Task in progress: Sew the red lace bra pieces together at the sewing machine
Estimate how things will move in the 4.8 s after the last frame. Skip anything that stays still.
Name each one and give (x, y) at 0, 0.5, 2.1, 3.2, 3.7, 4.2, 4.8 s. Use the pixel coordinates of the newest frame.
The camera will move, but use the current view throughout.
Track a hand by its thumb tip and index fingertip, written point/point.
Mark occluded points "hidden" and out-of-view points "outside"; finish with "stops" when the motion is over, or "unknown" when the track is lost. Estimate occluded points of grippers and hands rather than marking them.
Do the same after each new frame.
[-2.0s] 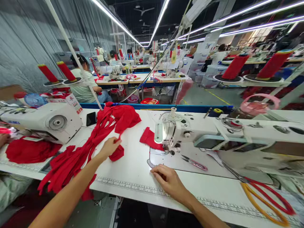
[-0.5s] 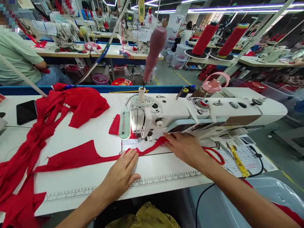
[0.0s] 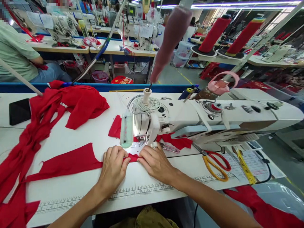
long red fabric band piece: (133, 157) (136, 147) stops
left hand: (128, 156)/(127, 158) (125, 146)/(129, 147) (121, 149)/(123, 154) unknown
right hand: (139, 157)/(141, 159) (141, 146)/(140, 149) (145, 151)/(137, 145) (147, 151)/(137, 144) stops

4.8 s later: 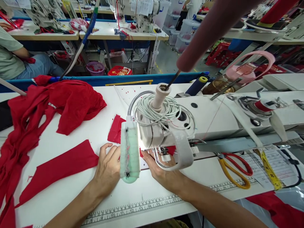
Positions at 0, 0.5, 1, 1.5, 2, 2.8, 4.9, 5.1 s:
red lace bra cup piece: (116, 130) (116, 130) (116, 130) (116, 130) (116, 130) (116, 130) hidden (130, 147)
right hand: (154, 159)/(142, 150) (150, 159)/(138, 151) (152, 158)/(142, 151) (151, 158)/(143, 153) (151, 157)/(145, 154) (150, 157)/(144, 153) stops

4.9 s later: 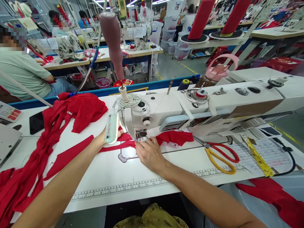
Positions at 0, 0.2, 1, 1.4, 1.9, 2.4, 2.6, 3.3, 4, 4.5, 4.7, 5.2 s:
long red fabric band piece: (131, 144) (130, 144) (134, 147) (134, 146) (135, 147) (94, 141) (94, 140) (94, 142) (133, 145) stops
red lace bra cup piece: hidden (123, 138) (116, 140) (116, 142) (115, 143) (117, 144) (116, 144) (119, 144) (127, 142) (127, 140) (127, 140) (126, 138)
right hand: (139, 146)/(136, 145) (139, 146)/(136, 144) (140, 146)/(137, 146) (141, 147)/(138, 148) (141, 147)/(140, 151) (142, 148)/(139, 150) (141, 149)/(140, 152) (143, 145)/(142, 147) (139, 148)/(136, 142) (139, 149)/(133, 143) (139, 147)/(135, 143) (142, 146)/(140, 146)

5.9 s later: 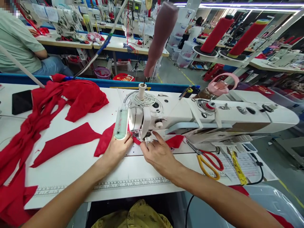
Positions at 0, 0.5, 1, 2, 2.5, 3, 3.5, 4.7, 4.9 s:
long red fabric band piece: (135, 141) (134, 140) (133, 141) (135, 143) (134, 149) (134, 147) (134, 149) (137, 148) (135, 145)
red lace bra cup piece: (107, 137) (107, 133) (126, 131) (124, 131) (125, 132) (123, 132) (123, 132) (124, 130) (124, 129)
left hand: (124, 142)/(134, 140) (119, 142)/(130, 139) (122, 143)/(133, 142) (123, 144)/(133, 139) (124, 144)/(132, 144) (126, 148)/(133, 145) (122, 146)/(130, 145) (125, 141)/(133, 139) (123, 143)/(134, 140)
right hand: (149, 145)/(144, 145) (158, 164)/(146, 162) (144, 155)/(132, 151) (146, 155)/(135, 149) (142, 155)/(133, 150) (142, 156)/(134, 154) (145, 155)/(136, 156) (153, 153)/(149, 158) (153, 150)/(143, 148)

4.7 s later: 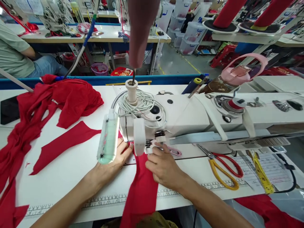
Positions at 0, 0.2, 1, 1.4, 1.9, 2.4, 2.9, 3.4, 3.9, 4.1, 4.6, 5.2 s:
long red fabric band piece: (137, 157) (135, 153) (137, 159) (133, 153) (133, 155) (133, 153) (133, 154) (133, 153) (130, 149) (130, 149) (127, 147) (124, 141)
left hand: (122, 150)/(132, 146) (121, 152)/(133, 148) (126, 151)/(133, 146) (126, 154)/(131, 151) (126, 157)/(131, 153) (125, 155)/(133, 148) (126, 156)/(132, 152) (125, 155)/(133, 148) (126, 154)/(131, 150) (126, 153)/(131, 150) (126, 156)/(134, 152) (124, 151)/(133, 148)
right hand: (156, 162)/(152, 168) (156, 158)/(144, 156) (142, 169)/(131, 162) (141, 173)/(131, 168) (143, 172)/(131, 166) (144, 169)/(130, 164) (143, 171)/(129, 167) (141, 171)/(127, 163) (145, 162)/(135, 156) (145, 163)/(134, 157) (143, 168)/(133, 161) (141, 162)/(133, 154)

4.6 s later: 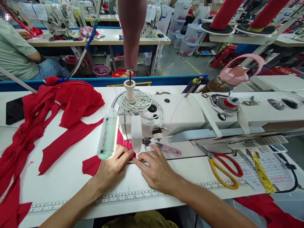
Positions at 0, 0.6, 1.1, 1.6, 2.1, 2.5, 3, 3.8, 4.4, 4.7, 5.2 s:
long red fabric band piece: (127, 146) (125, 140) (123, 140) (124, 141) (106, 132) (104, 128) (87, 135) (28, 178) (83, 182) (84, 169) (85, 167)
red lace bra cup piece: (121, 138) (120, 136) (119, 136) (121, 137) (120, 133) (120, 132) (105, 138) (66, 223) (113, 191) (113, 182) (118, 179)
left hand: (126, 154)/(134, 151) (124, 150)/(133, 147) (122, 152)/(133, 151) (122, 157)/(132, 152) (119, 152)/(130, 144) (123, 147)/(130, 141) (96, 160)/(108, 158) (61, 155)/(80, 147) (124, 153)/(125, 145) (129, 150)/(128, 139) (127, 153)/(131, 146)
right hand: (143, 166)/(133, 160) (141, 161)/(133, 153) (142, 160)/(134, 154) (141, 156)/(135, 152) (143, 150)/(146, 156) (150, 144)/(146, 145) (139, 154)/(133, 154) (60, 220)/(79, 211) (130, 176)/(132, 173) (131, 170)/(132, 163) (133, 172)/(132, 163)

